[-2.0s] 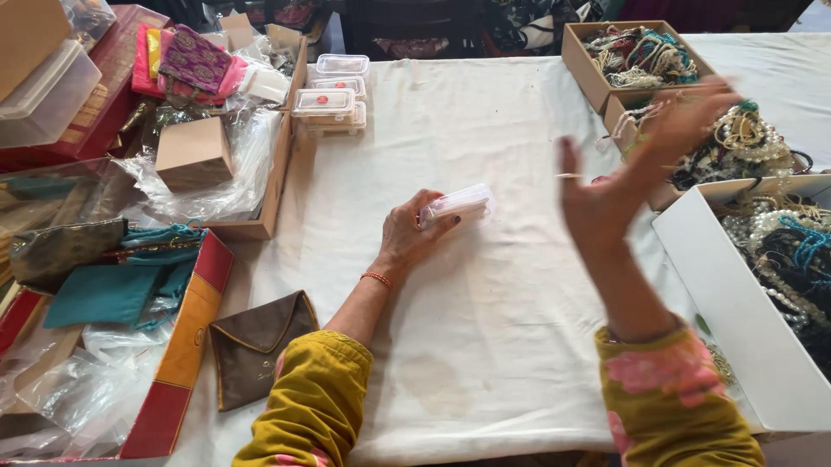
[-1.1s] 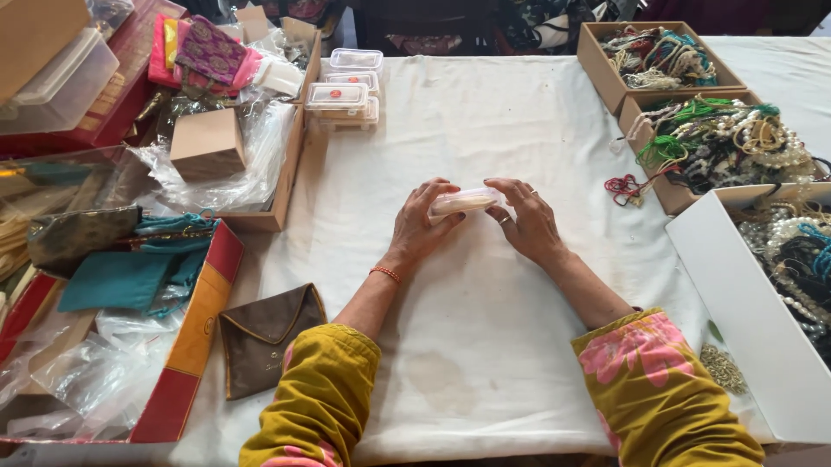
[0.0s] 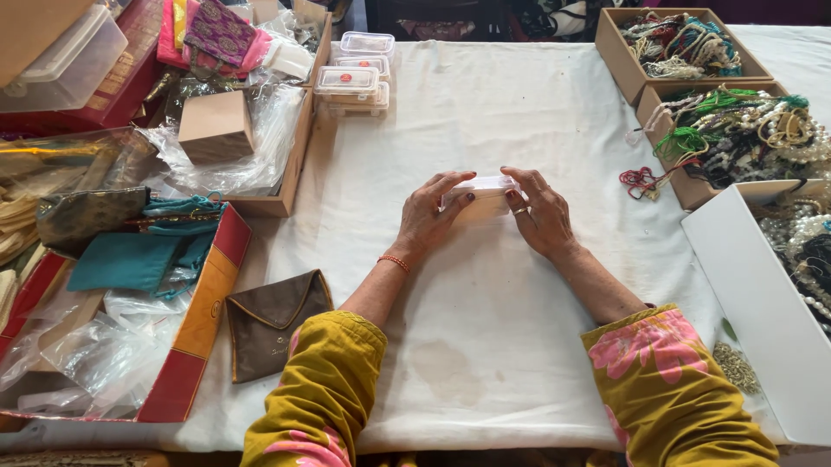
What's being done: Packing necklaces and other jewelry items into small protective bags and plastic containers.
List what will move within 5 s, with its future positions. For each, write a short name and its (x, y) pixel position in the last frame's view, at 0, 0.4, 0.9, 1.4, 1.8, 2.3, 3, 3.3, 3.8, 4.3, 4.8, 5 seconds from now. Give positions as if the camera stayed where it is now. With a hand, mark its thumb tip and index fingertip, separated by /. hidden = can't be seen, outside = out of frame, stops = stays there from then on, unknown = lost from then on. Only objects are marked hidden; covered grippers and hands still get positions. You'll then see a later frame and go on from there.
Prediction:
small clear plastic container: (483, 192) (479, 192) (475, 190) (472, 200) (406, 169) (387, 167) (347, 143) (351, 126) stops
left hand: (473, 195)/(473, 175) (474, 196)/(468, 168) (463, 204)/(461, 180) (473, 226)/(458, 171) (418, 185)/(413, 159) (438, 199)/(435, 177) (402, 181)/(363, 150) (404, 171)/(363, 136) (394, 166)/(359, 143) (396, 208)/(386, 188) (299, 144)/(272, 124) (293, 143)/(287, 137)
right hand: (510, 190)/(504, 168) (508, 189)/(504, 170) (501, 200)/(504, 173) (495, 201)/(503, 178) (492, 204)/(499, 182) (512, 183)/(543, 149) (533, 180)/(558, 150) (534, 180)/(554, 153) (532, 184)/(542, 165) (530, 183)/(531, 180) stops

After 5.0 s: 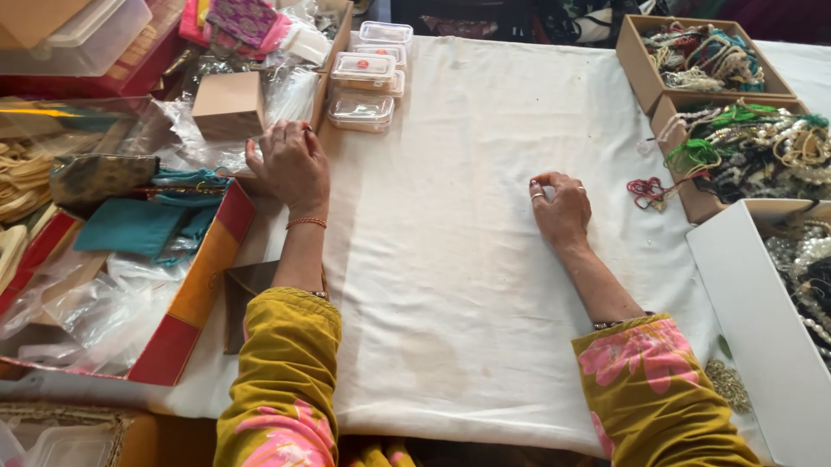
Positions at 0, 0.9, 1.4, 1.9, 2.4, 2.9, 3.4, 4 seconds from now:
clear plastic zip bag: hidden (449, 149) (479, 180) (477, 170) (449, 166) (474, 183) (470, 178) (474, 173)
left hand: (307, 130)/(302, 124) (484, 190)/(476, 189) (479, 218)/(479, 216) (498, 223)/(488, 190) (464, 190)/(462, 188) (474, 216)/(490, 209) (495, 224)/(490, 202) (488, 205)/(479, 199)
right hand: (533, 185)/(535, 185) (529, 190)/(543, 161) (517, 207)/(507, 198) (513, 203)/(512, 194) (528, 184)/(528, 169) (521, 180)/(510, 191) (508, 191)/(507, 197) (504, 202)/(506, 203)

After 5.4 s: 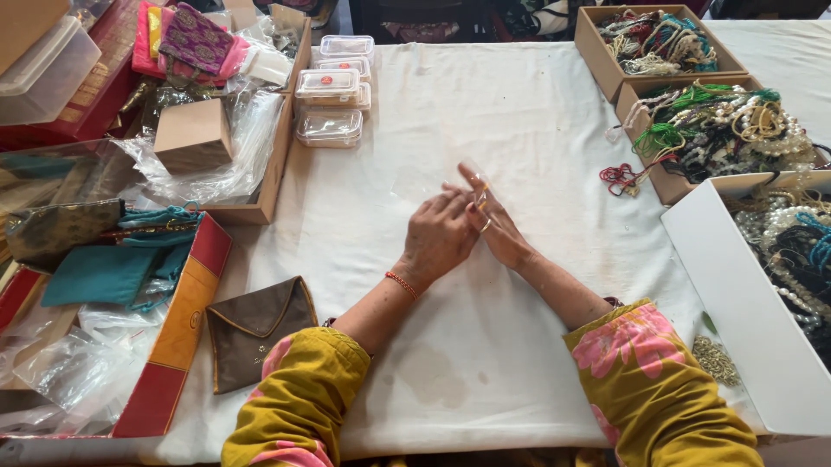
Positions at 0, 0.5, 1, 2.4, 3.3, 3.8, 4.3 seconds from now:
clear plastic zip bag: (435, 179) (451, 167) (452, 181) (456, 176) (421, 143) (439, 172) (442, 174)
white and black bead necklace: hidden hidden hidden outside (492, 218) (451, 224) (488, 203)
left hand: (472, 217)/(469, 204) (443, 204)/(438, 204) (433, 196)/(443, 191) (442, 197)/(439, 200) (417, 171)/(414, 169) (435, 183)/(432, 186) (440, 191)/(443, 191)
right hand: (464, 210)/(457, 171) (459, 213)/(449, 199) (591, 142)/(593, 144) outside (490, 258)/(476, 205) (467, 229)/(461, 218) (493, 196)/(489, 185)

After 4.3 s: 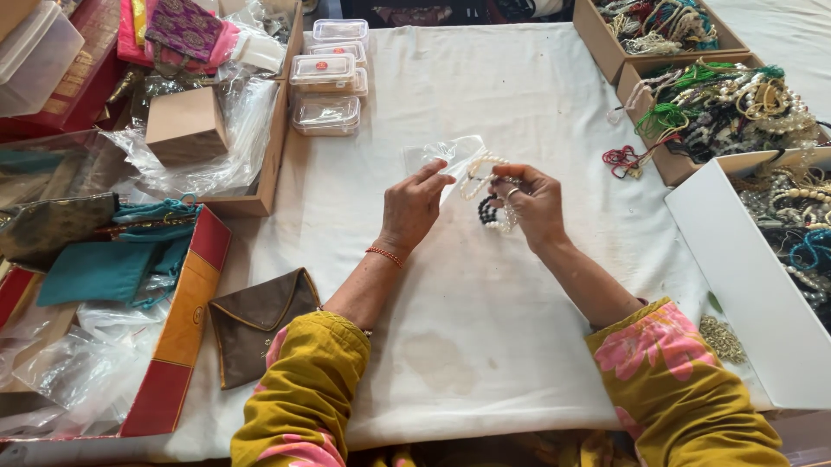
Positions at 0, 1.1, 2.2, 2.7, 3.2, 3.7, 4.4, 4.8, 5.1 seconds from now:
clear plastic zip bag: (444, 163) (418, 174) (424, 178) (424, 177) (428, 174) (414, 168) (429, 179) (413, 179) (414, 178)
white and black bead necklace: (491, 192) (472, 211) (479, 215) (472, 208) (487, 231) (471, 209) (484, 222) (470, 208) (473, 206)
left hand: (443, 181)/(445, 181) (447, 210)/(452, 163) (458, 217)/(473, 169) (460, 214)/(460, 173) (470, 217)/(486, 173) (447, 211)/(455, 168) (465, 226)/(476, 175) (467, 211)/(454, 169) (451, 214)/(455, 171)
right hand: (496, 185)/(491, 174) (475, 223)/(467, 179) (477, 209)/(475, 191) (467, 204)/(472, 185) (479, 206)/(496, 199) (478, 219)/(477, 196) (483, 204)/(487, 169) (483, 214)/(484, 163) (481, 216)/(481, 165)

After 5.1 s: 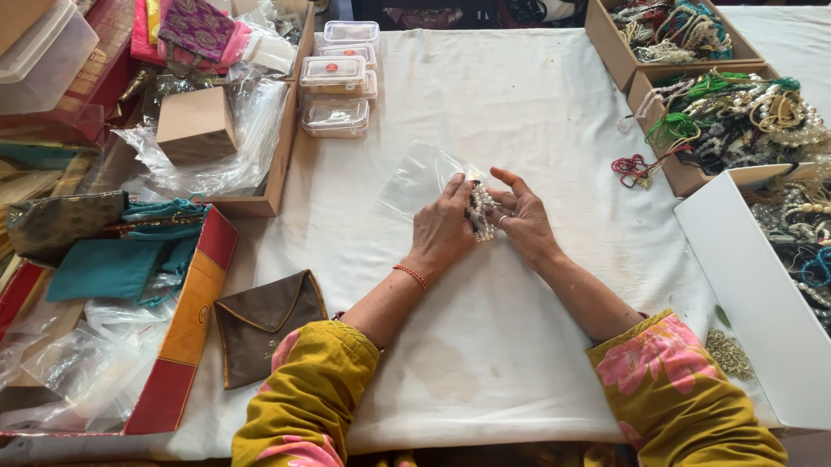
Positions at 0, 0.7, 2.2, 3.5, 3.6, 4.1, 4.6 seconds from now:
clear plastic zip bag: (423, 180) (424, 172) (479, 172) (466, 185) stops
white and black bead necklace: (482, 210) (477, 199) (482, 187) (473, 192) stops
left hand: (460, 217)/(464, 175) (459, 214)/(468, 170) (473, 200)/(472, 182) (452, 175)/(455, 170) stops
right hand: (489, 220)/(491, 169) (484, 220)/(487, 167) (527, 184)/(528, 174) (694, 142)/(693, 116) (690, 141)/(677, 120) (734, 31)/outside (699, 52)/outside

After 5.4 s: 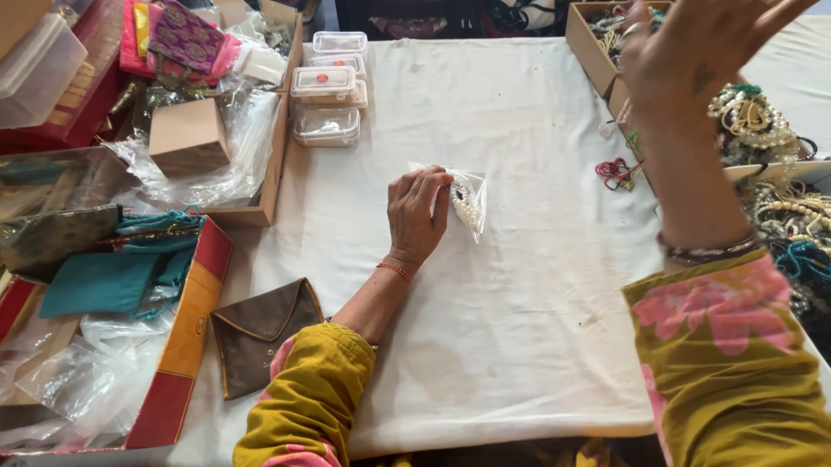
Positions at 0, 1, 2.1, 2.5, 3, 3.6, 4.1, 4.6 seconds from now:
clear plastic zip bag: (461, 197) (458, 194) (435, 200) (473, 181) (454, 176) (450, 191) (473, 179) (470, 172)
white and black bead necklace: (464, 202) (462, 201) (437, 223) (474, 189) (457, 202) (453, 209) (476, 195) (468, 201)
left hand: (446, 187)/(447, 180) (439, 181)/(440, 174) (414, 152)/(416, 150) (415, 161)/(416, 147) (436, 180)/(435, 181) (436, 186)/(437, 178) (430, 178)/(428, 178) (435, 179)/(441, 179)

